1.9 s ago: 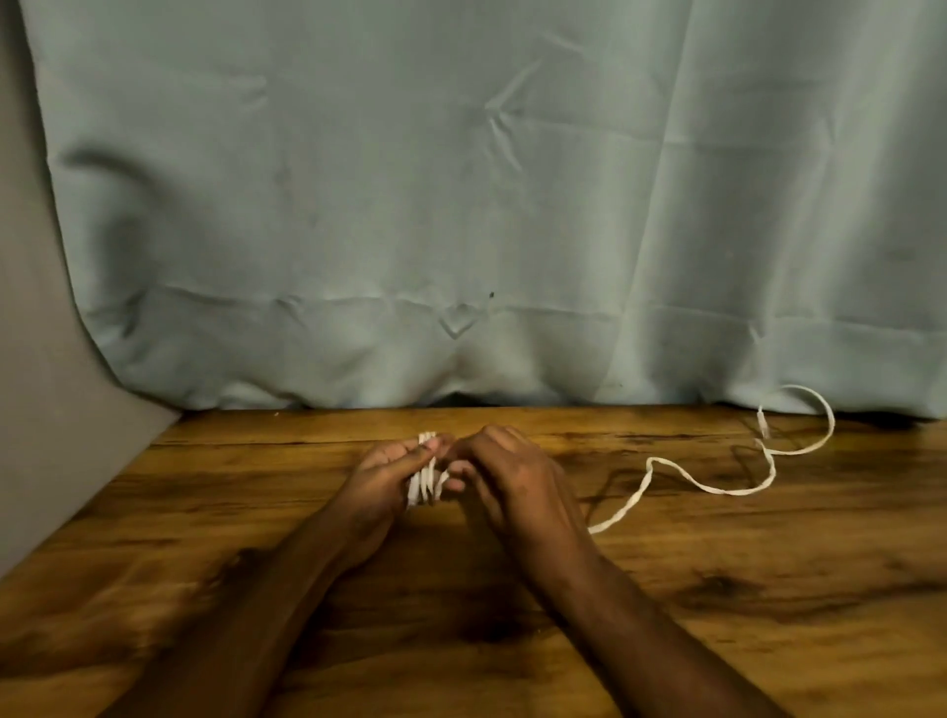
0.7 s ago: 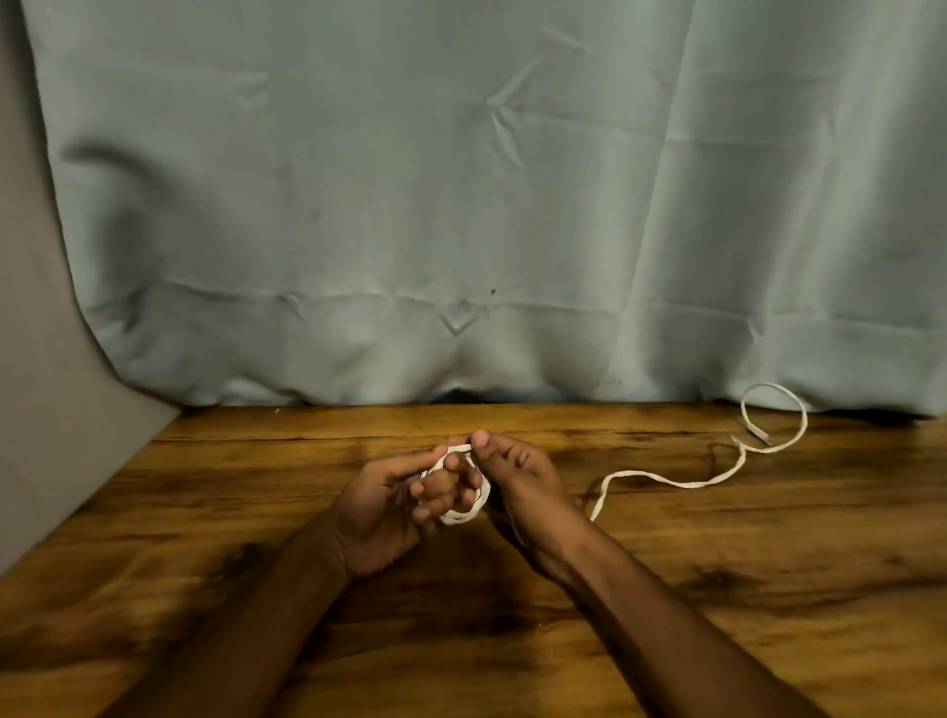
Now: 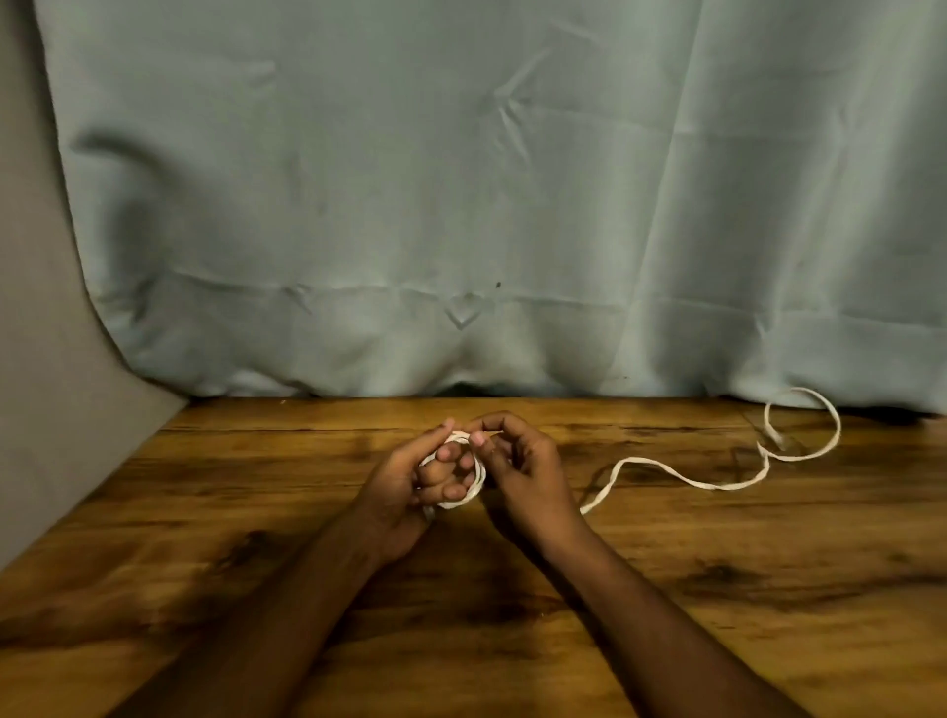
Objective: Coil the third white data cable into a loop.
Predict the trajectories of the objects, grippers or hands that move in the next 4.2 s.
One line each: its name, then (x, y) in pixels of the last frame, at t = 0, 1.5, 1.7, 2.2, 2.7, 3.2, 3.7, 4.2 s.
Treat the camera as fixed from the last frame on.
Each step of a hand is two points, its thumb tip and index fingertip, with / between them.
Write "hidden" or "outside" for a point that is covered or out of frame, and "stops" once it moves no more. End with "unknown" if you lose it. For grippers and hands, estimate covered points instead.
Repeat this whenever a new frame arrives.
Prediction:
white data cable: (460, 474) (457, 503) (459, 499) (453, 470) (382, 420) (412, 454) (461, 484) (466, 496)
left hand: (450, 418)/(449, 459) (472, 458)/(464, 491) (467, 441)/(473, 492) (439, 420)/(442, 452) (339, 393)/(368, 404) (412, 404)/(432, 422) (463, 441)/(467, 474) (461, 426)/(452, 468)
right hand: (475, 434)/(468, 433) (454, 463)/(461, 465) (455, 450)/(456, 474) (473, 436)/(462, 452) (471, 480)/(462, 470) (434, 487)/(414, 458) (473, 444)/(474, 441) (463, 412)/(457, 437)

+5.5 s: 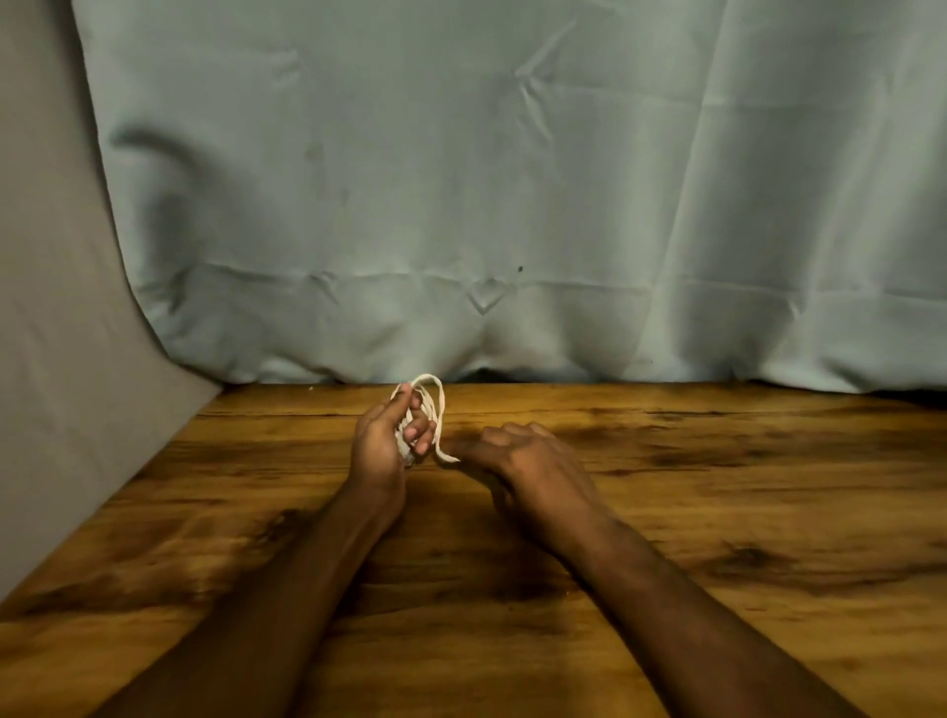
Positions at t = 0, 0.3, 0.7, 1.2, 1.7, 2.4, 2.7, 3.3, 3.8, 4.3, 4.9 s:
white data cable: (425, 413) (441, 425) (487, 464) (464, 434) (447, 421) (466, 424) (465, 418) (480, 412) (490, 408) (490, 426) (498, 446)
left hand: (407, 386)/(417, 409) (439, 393)/(453, 415) (489, 413)/(487, 458) (436, 387)/(434, 419) (421, 385)/(421, 414) (453, 391)/(458, 407) (445, 389)/(456, 413) (462, 388)/(469, 416) (480, 405)/(494, 405) (475, 415)/(469, 407) (475, 446)/(482, 429)
right hand: (466, 469)/(440, 447) (463, 468)/(441, 444) (493, 423)/(507, 424) (503, 425)/(493, 420) (485, 437)/(483, 393) (454, 463)/(459, 451) (489, 393)/(486, 413) (482, 432)/(463, 438) (494, 430)/(483, 433) (495, 425)/(479, 429) (489, 417)/(472, 427)

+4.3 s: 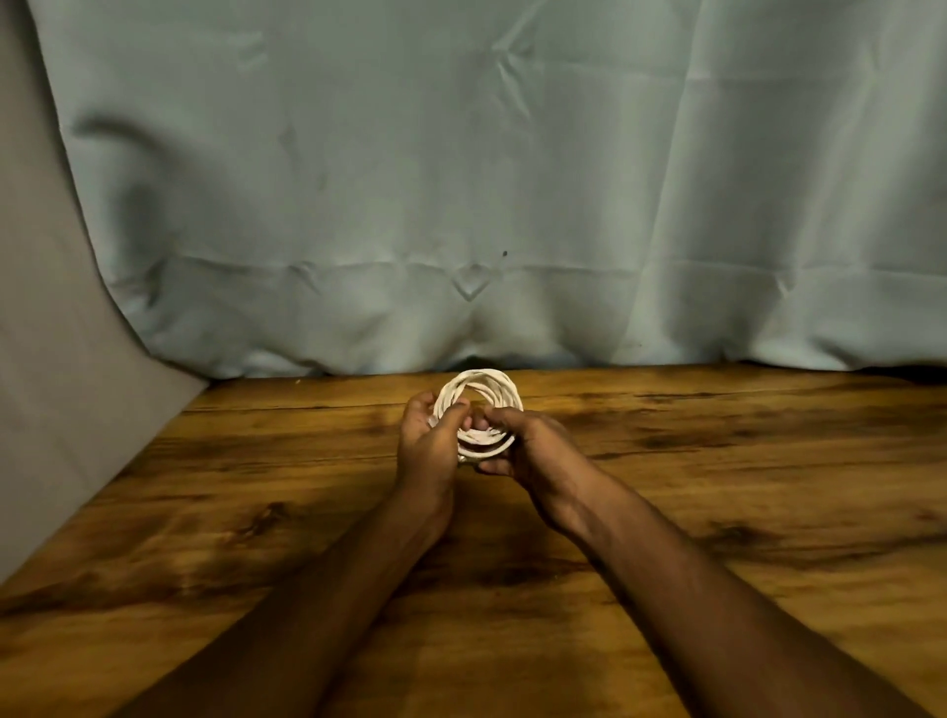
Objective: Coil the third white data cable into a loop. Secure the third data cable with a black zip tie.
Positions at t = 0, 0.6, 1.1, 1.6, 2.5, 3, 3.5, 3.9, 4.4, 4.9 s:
white data cable: (478, 413) (486, 432) (478, 458) (438, 439) (406, 454) (365, 501) (376, 490) (373, 496) (404, 466) (416, 431)
black zip tie: hidden hidden hidden hidden outside outside outside outside (337, 584) (363, 520)
left hand: (462, 402)/(456, 395) (464, 434)/(470, 416) (472, 425)/(478, 431) (430, 435)/(449, 416) (402, 464)/(388, 434) outside outside outside (382, 493)/(388, 502) (418, 451)/(440, 458)
right hand: (483, 412)/(466, 416) (475, 403)/(460, 415) (442, 402)/(446, 432) (446, 422)/(432, 452) (421, 434)/(396, 452) (372, 483)/(347, 468) (392, 469)/(367, 480) (391, 465)/(371, 506) (418, 443)/(394, 457) (426, 438)/(404, 429)

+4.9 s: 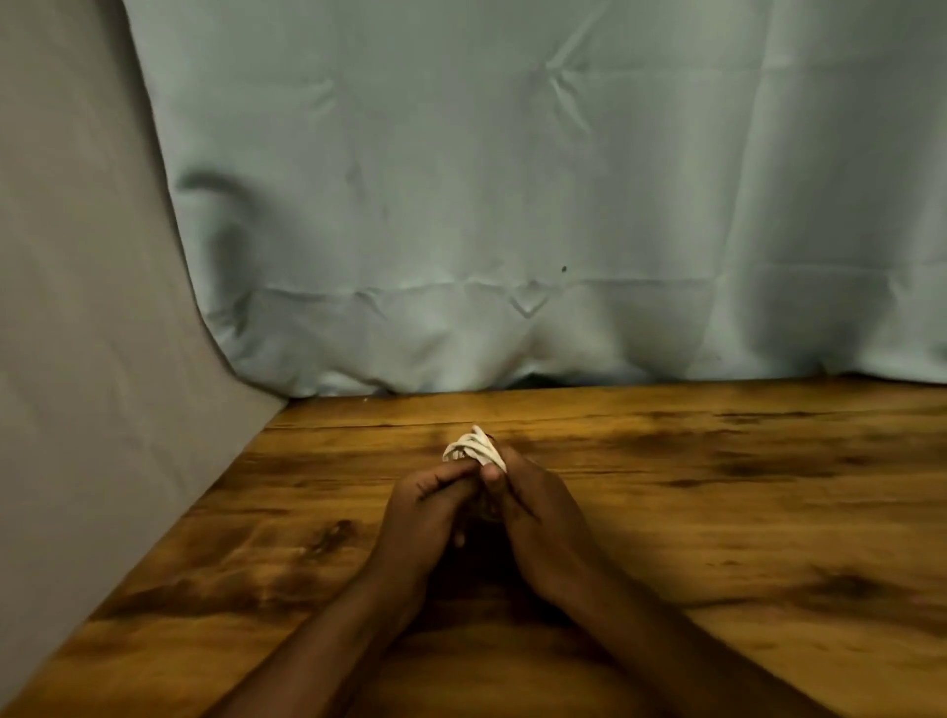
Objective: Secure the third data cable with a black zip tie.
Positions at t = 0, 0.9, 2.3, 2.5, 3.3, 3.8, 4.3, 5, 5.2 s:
white data cable: (475, 452) (449, 468) (501, 472) (501, 471) (446, 517) (460, 539) (487, 532) (525, 499) (522, 500)
black zip tie: (425, 538) (462, 442) (469, 447) (439, 443) (424, 499) (436, 477) (451, 466) (471, 477) (466, 488)
left hand: (477, 472)/(499, 479) (448, 441)/(470, 460) (436, 445)/(438, 433) (402, 459)/(459, 419) (440, 450)/(454, 436) (431, 439)/(431, 419) (431, 426)/(430, 405) (397, 418)/(421, 433) (401, 420)/(426, 426)
right hand: (484, 459)/(464, 449) (449, 472)/(426, 473) (519, 443)/(500, 429) (521, 442)/(502, 428) (457, 482)/(427, 467) (471, 461)/(439, 496) (476, 461)/(469, 460) (523, 442)/(520, 433) (518, 443)/(517, 434)

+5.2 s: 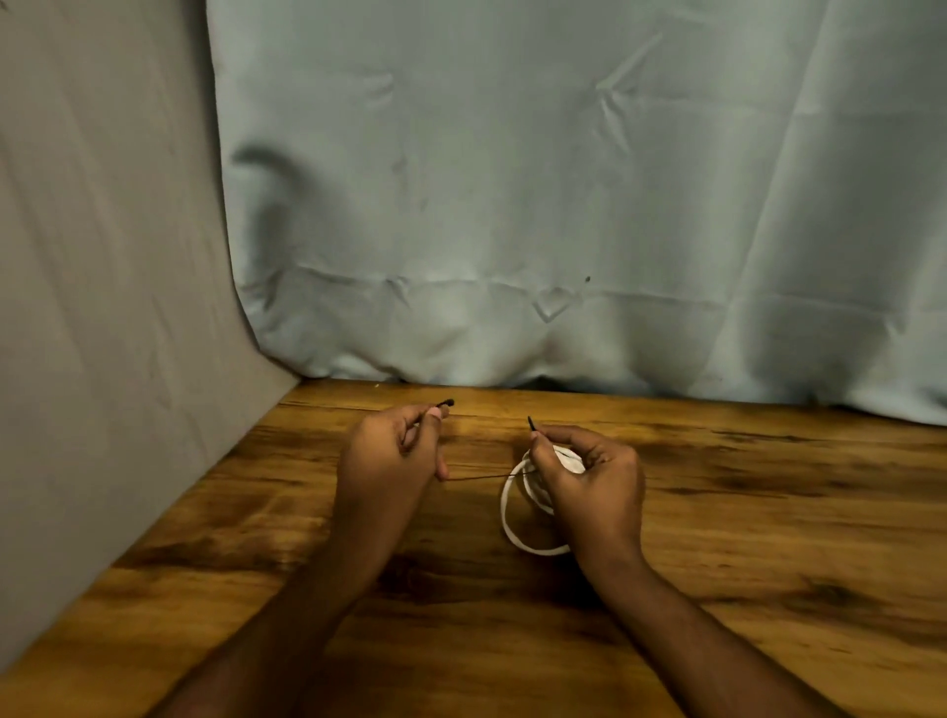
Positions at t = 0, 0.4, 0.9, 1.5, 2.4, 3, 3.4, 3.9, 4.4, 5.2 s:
white data cable: (536, 491) (533, 490) (528, 491) (525, 492) (528, 493) (525, 494) (528, 493) (520, 509) (510, 522) (511, 524)
black zip tie: (479, 477) (478, 513) (481, 521) (478, 521) (481, 528) (476, 523) (483, 528) (501, 490) (505, 506) (489, 478)
left hand: (432, 405)/(454, 413) (460, 430)/(465, 442) (472, 434)/(472, 449) (464, 432)/(463, 451) (475, 446)/(471, 461) (462, 436)/(458, 458) (477, 451)/(475, 464) (489, 442)/(496, 437) (485, 453)/(490, 447) (473, 427)/(475, 417)
right hand: (536, 437)/(536, 429) (517, 448)/(509, 437) (504, 454)/(495, 439) (501, 456)/(492, 443) (504, 456)/(497, 443) (500, 459)/(493, 447) (504, 458)/(495, 446) (508, 455)/(500, 453) (501, 459)/(490, 459) (497, 450)/(487, 449)

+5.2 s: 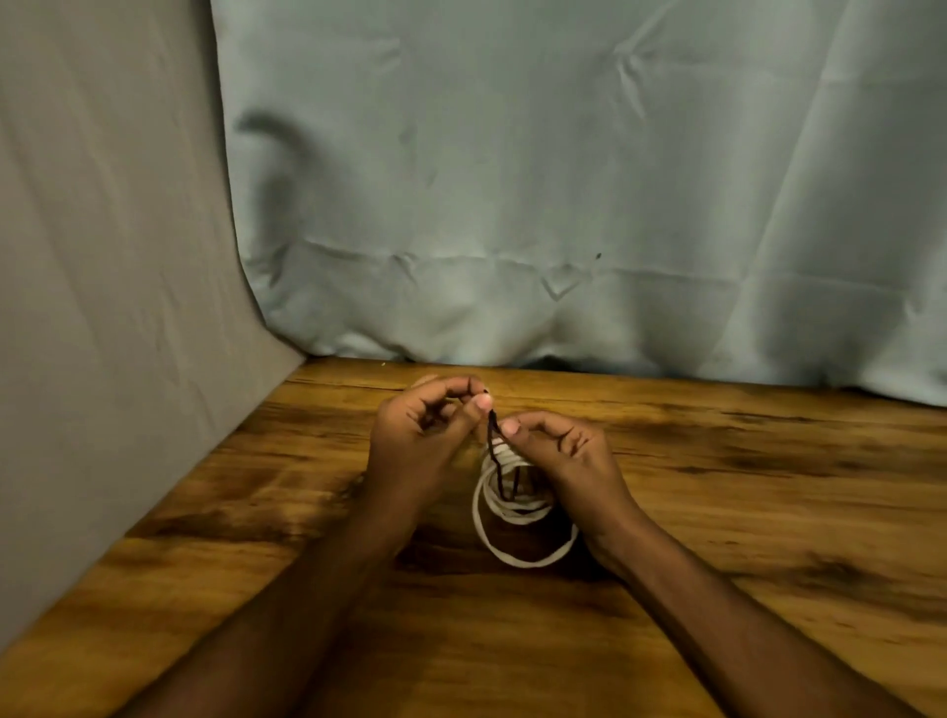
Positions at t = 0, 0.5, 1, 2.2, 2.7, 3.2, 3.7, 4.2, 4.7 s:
white data cable: (519, 499) (524, 502) (521, 506) (486, 462) (483, 458) (459, 443) (465, 448) (475, 450) (485, 461)
black zip tie: (497, 453) (501, 443) (482, 421) (486, 406) (476, 407) (455, 407) (463, 408) (471, 411) (491, 422)
left hand: (481, 402)/(484, 392) (487, 404)/(490, 392) (464, 387)/(481, 387) (494, 425)/(481, 421) (497, 419)/(483, 425) (448, 385)/(440, 405) (453, 384)/(448, 411) (445, 387)/(455, 414) (480, 445)/(485, 421)
right hand: (506, 425)/(496, 424) (500, 434)/(496, 431) (497, 442)/(491, 438) (527, 432)/(520, 432) (578, 395)/(569, 416) (543, 436)/(536, 453) (509, 435)/(505, 456) (506, 435)/(503, 430) (501, 447)/(487, 468)

